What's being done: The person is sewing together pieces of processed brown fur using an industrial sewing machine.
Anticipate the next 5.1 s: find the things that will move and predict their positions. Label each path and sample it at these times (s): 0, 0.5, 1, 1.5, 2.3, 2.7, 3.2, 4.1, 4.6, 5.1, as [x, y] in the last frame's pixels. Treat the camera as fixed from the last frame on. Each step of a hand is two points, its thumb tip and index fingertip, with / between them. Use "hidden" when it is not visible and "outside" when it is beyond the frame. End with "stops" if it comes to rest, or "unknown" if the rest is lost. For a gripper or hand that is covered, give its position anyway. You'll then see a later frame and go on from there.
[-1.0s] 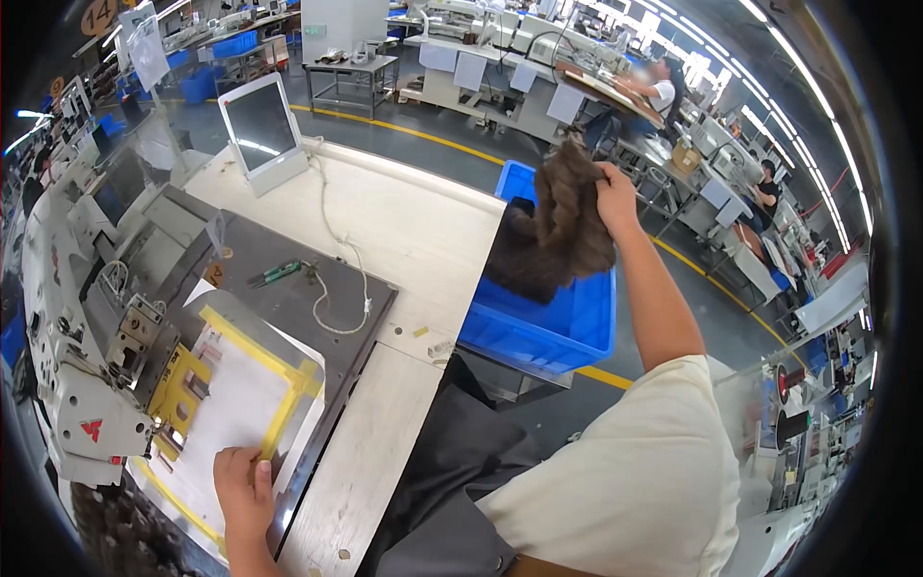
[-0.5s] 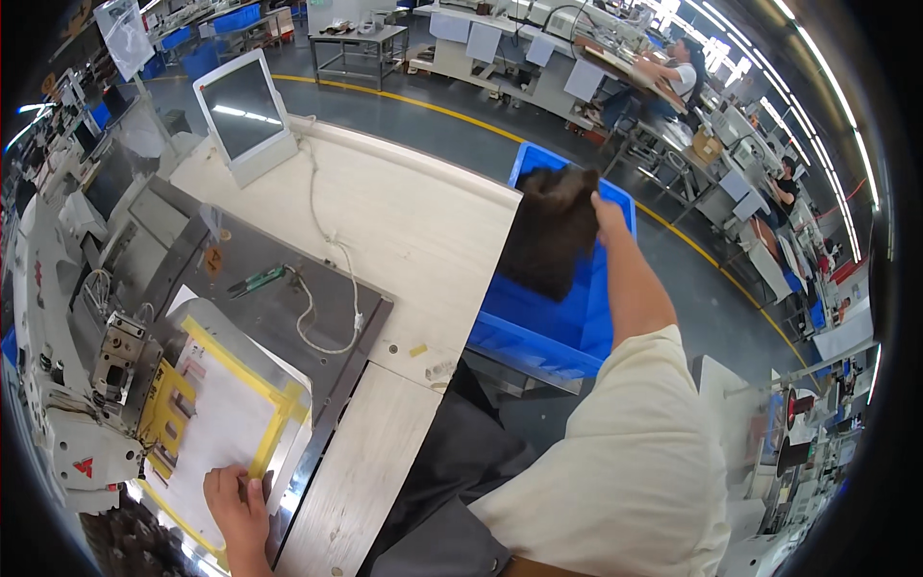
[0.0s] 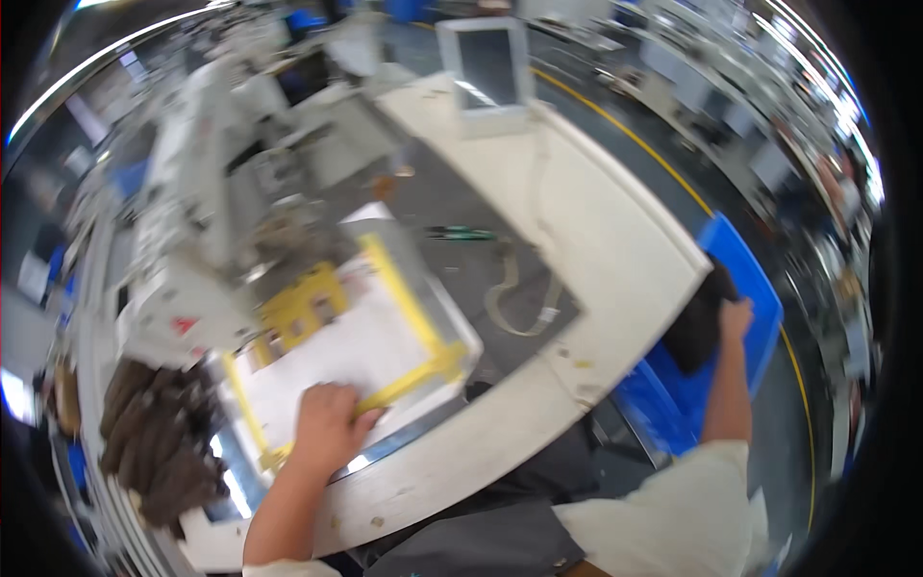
brown fur panel with black straps: hidden outside outside outside outside outside [175, 567] [369, 456] [397, 439] [400, 434]
left hand: [377, 414]/[357, 402] [366, 459]/[343, 453] outside outside outside outside [178, 514]/[144, 522] [264, 466]/[250, 477] [329, 419]/[332, 383] [298, 370]/[288, 332]
right hand: [728, 304]/[741, 302] [435, 291]/[429, 278] [386, 374]/[386, 371] [393, 368]/[393, 364] [383, 379]/[383, 374] [381, 381]/[382, 374] [321, 499]/[284, 442] [415, 420]/[416, 402] [394, 376]/[378, 349] [375, 319]/[370, 313]

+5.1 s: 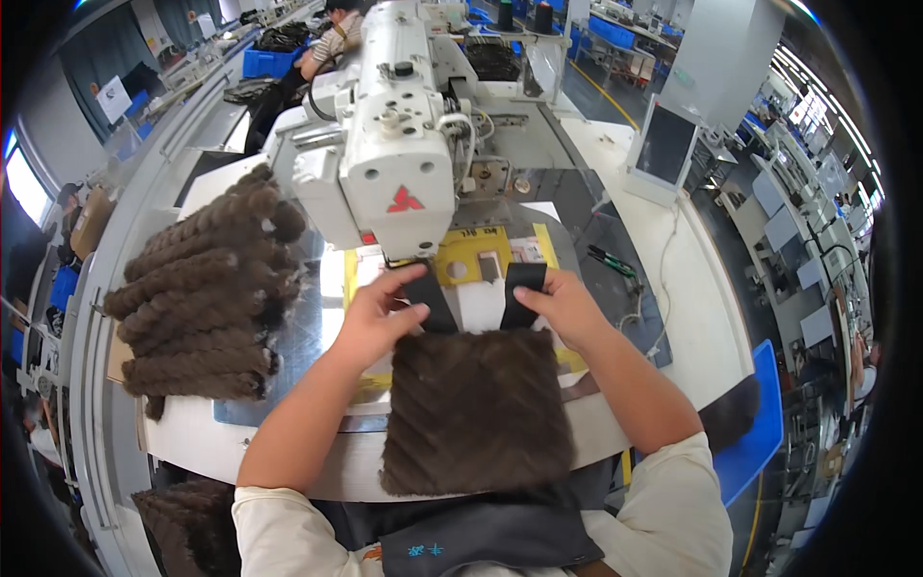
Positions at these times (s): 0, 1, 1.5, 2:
brown fur panel with black straps: [476, 408] [467, 386] [464, 386] [477, 403]
left hand: [423, 311]/[421, 272] [373, 267]/[367, 251] [369, 252]/[351, 244] [423, 357]/[395, 321]
right hand: [514, 296]/[506, 289] [514, 244]/[529, 253] [526, 235]/[542, 224] [524, 316]/[529, 296]

